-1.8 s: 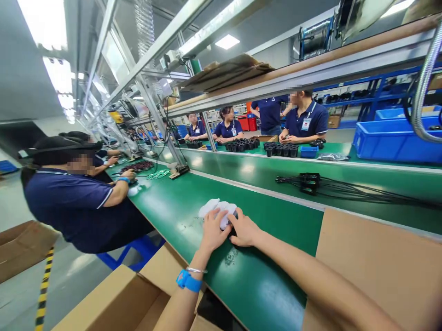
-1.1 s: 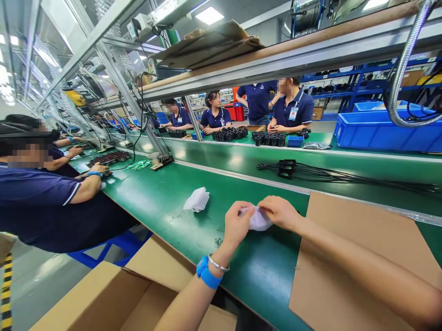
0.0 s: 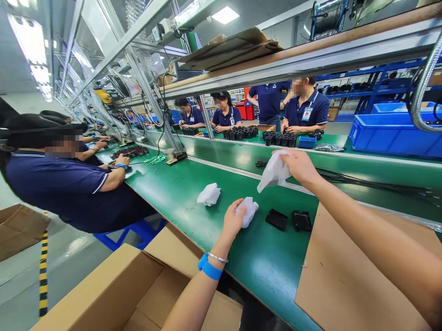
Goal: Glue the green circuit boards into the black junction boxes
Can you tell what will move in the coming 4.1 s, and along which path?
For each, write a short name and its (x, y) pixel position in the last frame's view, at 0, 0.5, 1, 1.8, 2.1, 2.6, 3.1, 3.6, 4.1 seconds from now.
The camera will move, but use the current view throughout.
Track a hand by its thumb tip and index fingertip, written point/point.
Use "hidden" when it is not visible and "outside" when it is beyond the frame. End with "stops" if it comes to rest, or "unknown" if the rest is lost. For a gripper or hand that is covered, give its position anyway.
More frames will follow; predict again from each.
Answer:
white foam wrapping sheet: (271, 175) (266, 199) (257, 219) (253, 184) (260, 173) (271, 157) (300, 130) (299, 181) (289, 180)
white foam wrapping sheet: (209, 194) (209, 194) (209, 194) (209, 194) (209, 194) (209, 194) (209, 194) (226, 199) (233, 187)
black junction box: hidden hidden hidden (258, 215) (252, 212) (250, 207) stops
left hand: (249, 207)/(246, 200) (237, 199)/(238, 195) (233, 202)/(237, 200) (252, 210)/(249, 204) (254, 215)/(254, 208) (238, 196)/(236, 192) (232, 193)/(228, 188) (228, 199)/(225, 192) (237, 203)/(219, 190)
right hand: (280, 161)/(272, 164) (277, 168)/(268, 168) (243, 200)/(245, 205) (231, 135)/(241, 135) (247, 118)/(255, 120) (267, 87)/(277, 94) (309, 45)/(306, 56) (234, 198)/(227, 188) (221, 162)/(222, 163)

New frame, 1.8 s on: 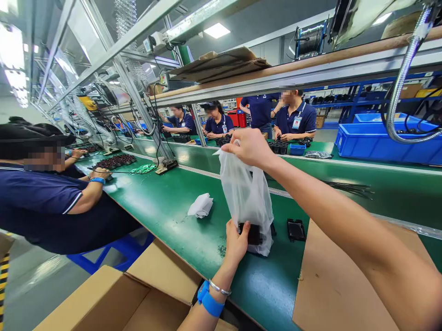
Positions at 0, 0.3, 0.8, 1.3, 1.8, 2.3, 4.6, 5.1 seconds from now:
white foam wrapping sheet: (246, 195) (253, 184) (263, 167) (290, 143) (291, 190) (282, 189) hidden hidden
white foam wrapping sheet: (201, 206) (201, 206) (201, 206) (201, 206) (219, 210) (226, 197) hidden hidden
black junction box: (251, 234) (245, 229) (243, 225) stops
black junction box: hidden hidden hidden hidden hidden (227, 209) (226, 200) (226, 200)
left hand: (246, 221)/(242, 215) (249, 226)/(248, 218) (232, 206)/(229, 202) (225, 204)/(221, 198) (221, 210)/(218, 202) (230, 213)/(211, 201) unknown
right hand: (223, 146)/(233, 146) (238, 130)/(247, 132) (257, 101)/(266, 107) (294, 67)/(291, 76) (227, 210)/(219, 199) (213, 173)/(214, 173) unknown

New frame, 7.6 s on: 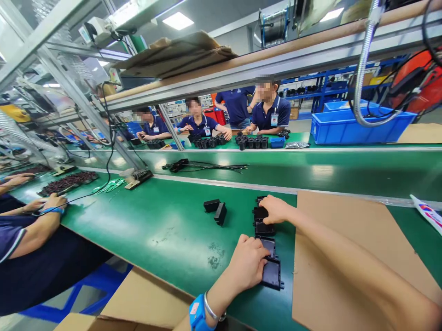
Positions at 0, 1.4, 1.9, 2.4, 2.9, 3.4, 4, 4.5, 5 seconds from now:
black junction box: (261, 201) (328, 209) stops
black junction box: (260, 214) (348, 228) stops
black junction box: (264, 228) (347, 243) stops
black junction box: (267, 246) hidden hidden hidden hidden (350, 266) stops
black junction box: (271, 273) hidden hidden hidden hidden (366, 299) stops
right hand: (265, 221)/(260, 209) (377, 229)/(370, 219) outside outside outside outside outside (411, 221)/(424, 231) outside

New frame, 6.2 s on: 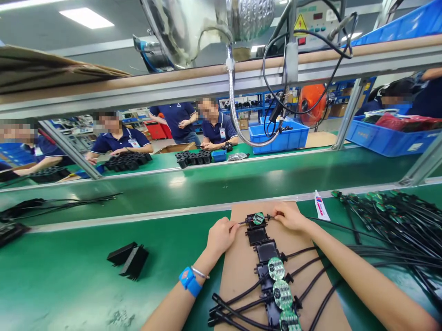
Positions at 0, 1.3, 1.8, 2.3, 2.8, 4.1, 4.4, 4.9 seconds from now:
green circuit board with cables: hidden (258, 231) (264, 229) (263, 223) (263, 230) stops
green circuit board with cables: (282, 294) (282, 294) (282, 294) (282, 294) (282, 294) outside (275, 285) (268, 268)
left hand: (237, 225)/(238, 227) (241, 239)/(239, 244) (245, 236)/(244, 239) (246, 233)/(246, 237) (246, 242)/(245, 242) outside (249, 294)/(253, 294) (250, 288)/(252, 287)
right hand: (270, 217)/(272, 217) (275, 228)/(268, 229) (279, 224)/(270, 224) (280, 221)/(272, 220) (280, 228)/(275, 230) outside (294, 295)/(285, 280) (298, 277)/(289, 277)

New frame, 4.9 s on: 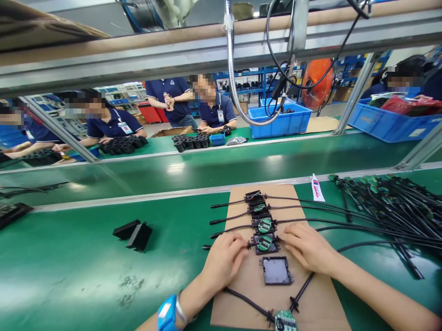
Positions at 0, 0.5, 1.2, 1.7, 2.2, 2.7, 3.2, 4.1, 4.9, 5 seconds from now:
green circuit board with cables: (286, 321) (278, 274) (270, 276) stops
white glue tube: (317, 189) (317, 189) (315, 187) (264, 195) (262, 200) (263, 162) (240, 175) (244, 178) (244, 174) (246, 171)
left hand: (247, 258)/(249, 257) (245, 273)/(249, 275) (259, 235)/(258, 237) (267, 206)/(269, 217) (265, 208)/(264, 222) (256, 209)/(258, 199) (259, 217)/(259, 205) stops
right hand: (291, 249)/(283, 249) (313, 266)/(317, 276) (301, 178)/(306, 181) (266, 205)/(271, 212) (267, 208)/(266, 207) (259, 159)/(256, 163) (237, 167)/(242, 177) (241, 172)/(247, 182) (241, 167)/(246, 177) (245, 163)/(249, 173)

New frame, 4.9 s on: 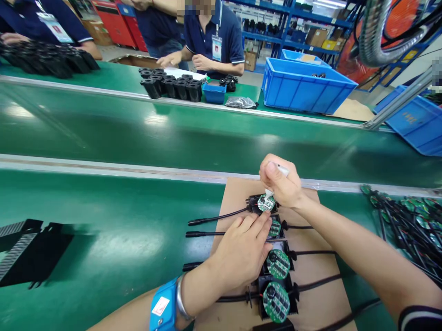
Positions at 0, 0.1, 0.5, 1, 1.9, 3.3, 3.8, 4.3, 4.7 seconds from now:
green circuit board with cables: (278, 264) (278, 264) (278, 264) (278, 264) (278, 264) (279, 268) (293, 271) (299, 325) hidden
white glue tube: (276, 180) (285, 178) (283, 200) (280, 207) (286, 206) (310, 259) (320, 250) outside (294, 318)
left hand: (272, 244)/(272, 220) (272, 242)/(273, 219) (273, 276)/(281, 249) (274, 282)/(278, 251) (273, 280)/(278, 250) (285, 328)/(287, 290) (265, 311)/(279, 289) outside outside
right hand: (269, 161)/(269, 179) (284, 158)/(280, 176) (285, 174)/(281, 195) (274, 185)/(277, 206) (284, 187)/(284, 206) (307, 243)/(306, 264) (319, 241)/(306, 250) (374, 301)/(347, 318) (301, 280)/(294, 307)

